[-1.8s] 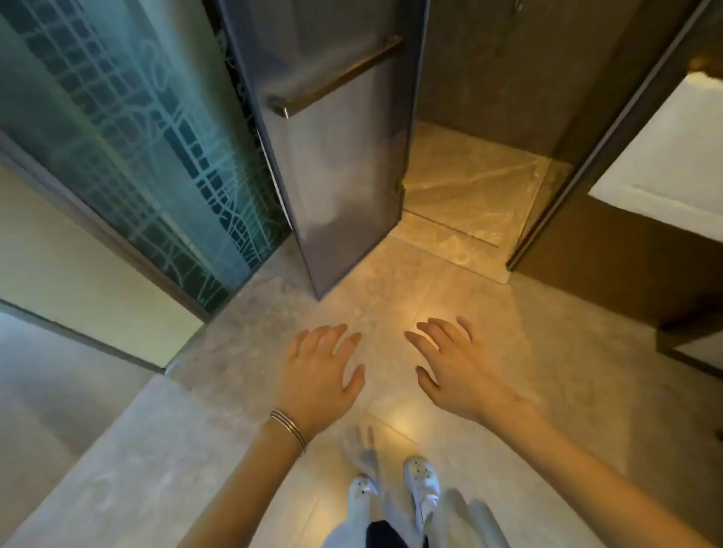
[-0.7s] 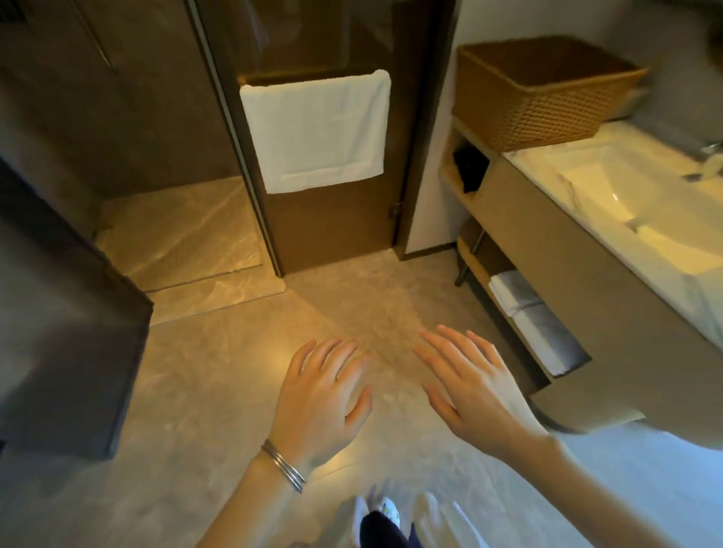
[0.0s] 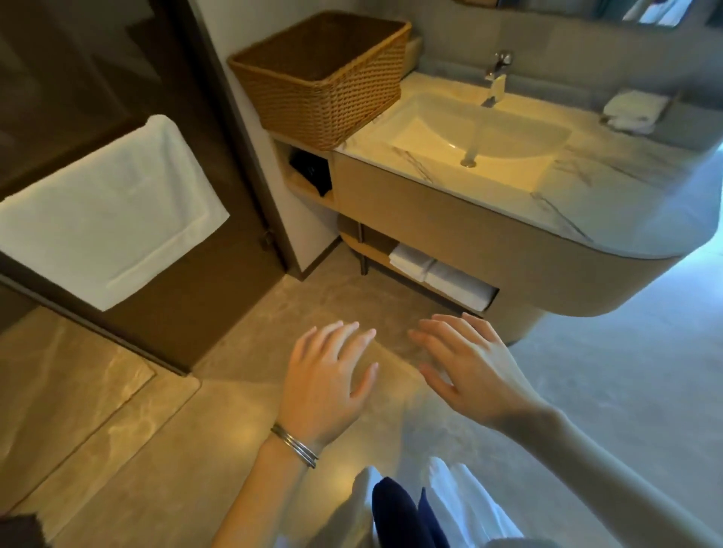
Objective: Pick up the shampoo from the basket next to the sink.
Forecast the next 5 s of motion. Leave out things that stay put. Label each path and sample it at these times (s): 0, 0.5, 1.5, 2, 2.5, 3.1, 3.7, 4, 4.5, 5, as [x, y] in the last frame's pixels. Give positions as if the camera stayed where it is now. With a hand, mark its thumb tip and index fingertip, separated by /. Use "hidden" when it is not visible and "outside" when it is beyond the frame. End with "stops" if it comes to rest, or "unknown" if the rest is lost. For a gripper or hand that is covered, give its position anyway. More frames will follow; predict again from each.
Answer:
green shampoo pump bottle: hidden hidden [324, 94] [324, 94] [324, 94] [324, 94] [313, 99] [316, 100] [316, 77] [307, 47]
left hand: [376, 361]/[372, 334] [347, 304]/[346, 286] [341, 170]/[339, 167] [300, 108]/[303, 103] [295, 71]/[296, 66] [281, 56]/[286, 55] [282, 59]/[287, 59] [282, 59]/[287, 60] [283, 58]/[288, 61] [276, 54]/[279, 56]
right hand: [420, 363]/[413, 338] [381, 300]/[375, 276] [366, 149]/[362, 149] [322, 92]/[320, 91] [315, 54]/[313, 55] [304, 57]/[305, 45] [312, 95]/[322, 87] [308, 101]/[325, 92] [304, 82]/[322, 66] [304, 55]/[314, 34]

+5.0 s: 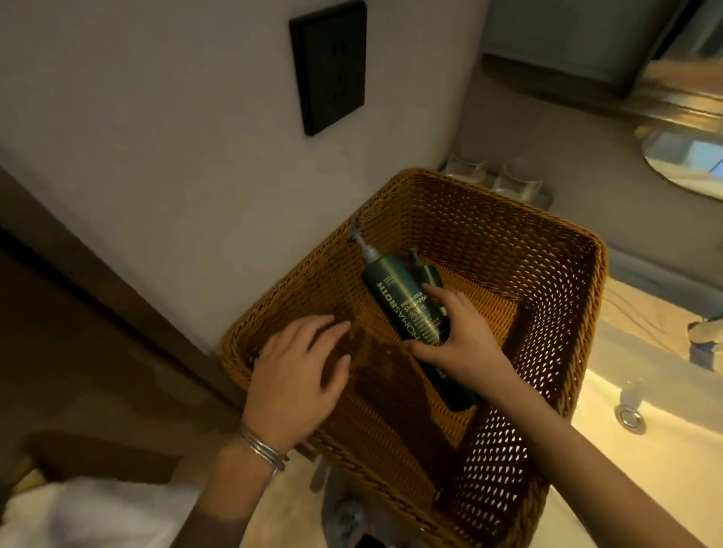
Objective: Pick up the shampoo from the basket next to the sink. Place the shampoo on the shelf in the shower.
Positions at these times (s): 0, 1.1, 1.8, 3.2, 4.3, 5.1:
green shampoo pump bottle: [416, 324] outside hidden hidden hidden hidden
left hand: [345, 355]/[345, 329] outside unknown
right hand: [404, 341]/[423, 280] outside unknown

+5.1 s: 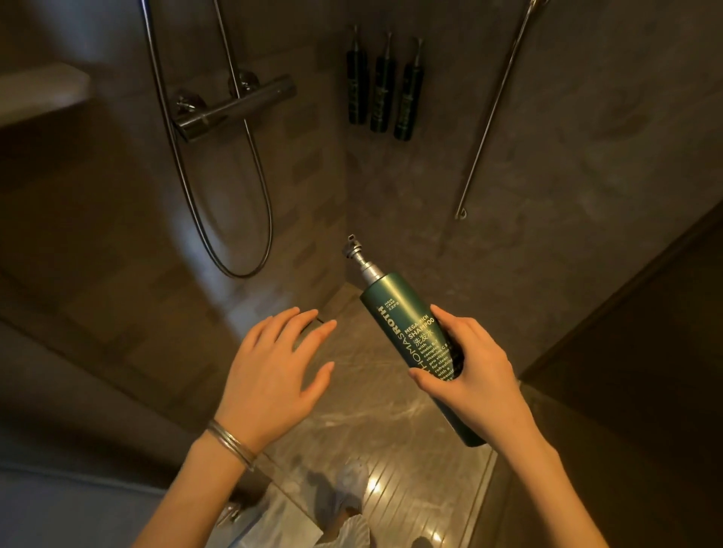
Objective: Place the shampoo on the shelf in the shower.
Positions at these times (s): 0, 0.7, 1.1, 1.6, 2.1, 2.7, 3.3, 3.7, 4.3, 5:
green shampoo pump bottle: [421, 348] [346, 164] [260, 108] [183, 57] outside outside outside outside outside outside
left hand: [329, 364]/[328, 327] [294, 205]/[286, 184] [225, 158]/[204, 139] [181, 118]/[145, 102] [108, 104]/[64, 87] [68, 117]/[40, 96] [48, 114]/[29, 92] [46, 120]/[26, 94] [48, 126]/[23, 96] [188, 174]/[160, 161]
right hand: [408, 370]/[426, 299] [342, 192]/[344, 139] [263, 137]/[252, 84] [190, 87]/[164, 25] [108, 31]/outside [25, 0]/outside [9, 35]/outside [45, 71]/outside [41, 71]/outside [198, 143]/[168, 112]

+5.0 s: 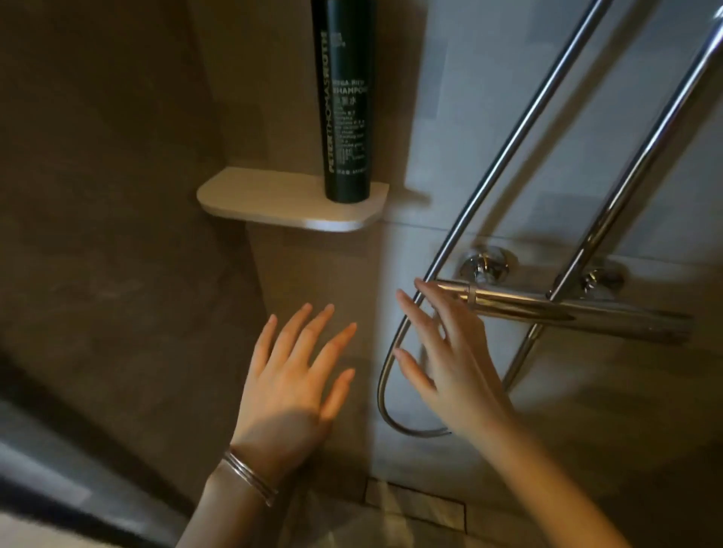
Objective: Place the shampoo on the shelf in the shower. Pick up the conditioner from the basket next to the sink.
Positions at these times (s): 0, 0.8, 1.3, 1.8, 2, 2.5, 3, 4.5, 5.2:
left hand: [345, 370]/[347, 328] outside outside unknown
right hand: [395, 345]/[402, 290] outside outside unknown

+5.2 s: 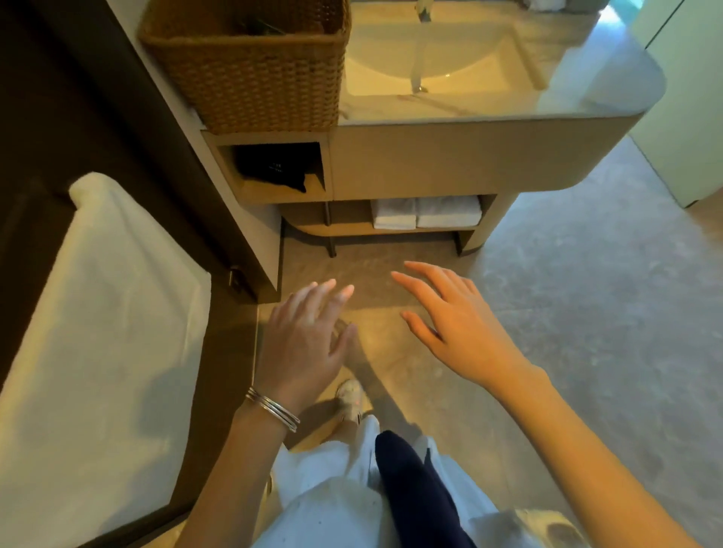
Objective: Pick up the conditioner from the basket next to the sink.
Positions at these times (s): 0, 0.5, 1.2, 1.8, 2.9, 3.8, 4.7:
green conditioner pump bottle: [260, 26] [260, 26] [260, 26] [260, 26] [254, 49] outside outside
left hand: [353, 323]/[347, 292] [307, 171]/[306, 153] [292, 30]/[282, 20] [250, 4]/[249, 18] [228, 12]/[224, 19] [224, 10]/[226, 16] [295, 60]/[277, 52]
right hand: [401, 310]/[394, 272] [346, 158]/[338, 131] [314, 4]/outside [262, 2]/outside [267, 76]/[264, 38] outside [326, 4]/outside

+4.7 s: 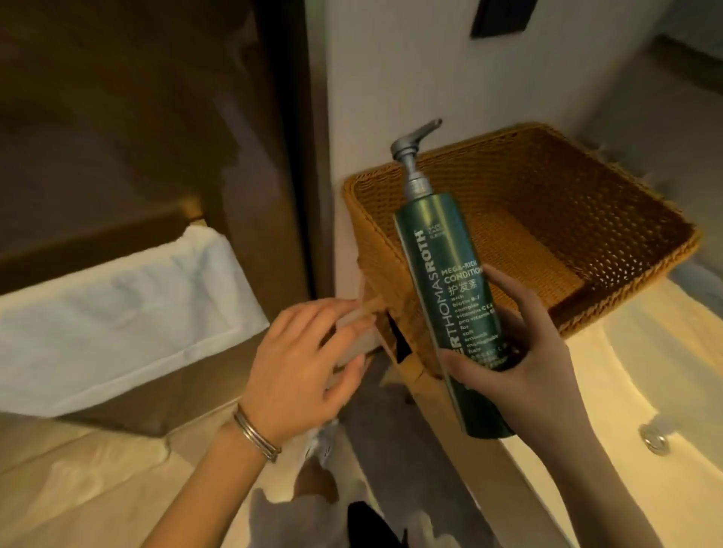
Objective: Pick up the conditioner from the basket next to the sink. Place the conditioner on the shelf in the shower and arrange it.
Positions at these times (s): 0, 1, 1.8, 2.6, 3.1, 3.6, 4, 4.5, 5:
green conditioner pump bottle: [454, 307] outside outside outside outside outside outside outside outside
left hand: [360, 351]/[369, 319] outside outside outside outside outside outside outside outside
right hand: [433, 364]/[479, 268] outside outside outside outside outside outside outside outside

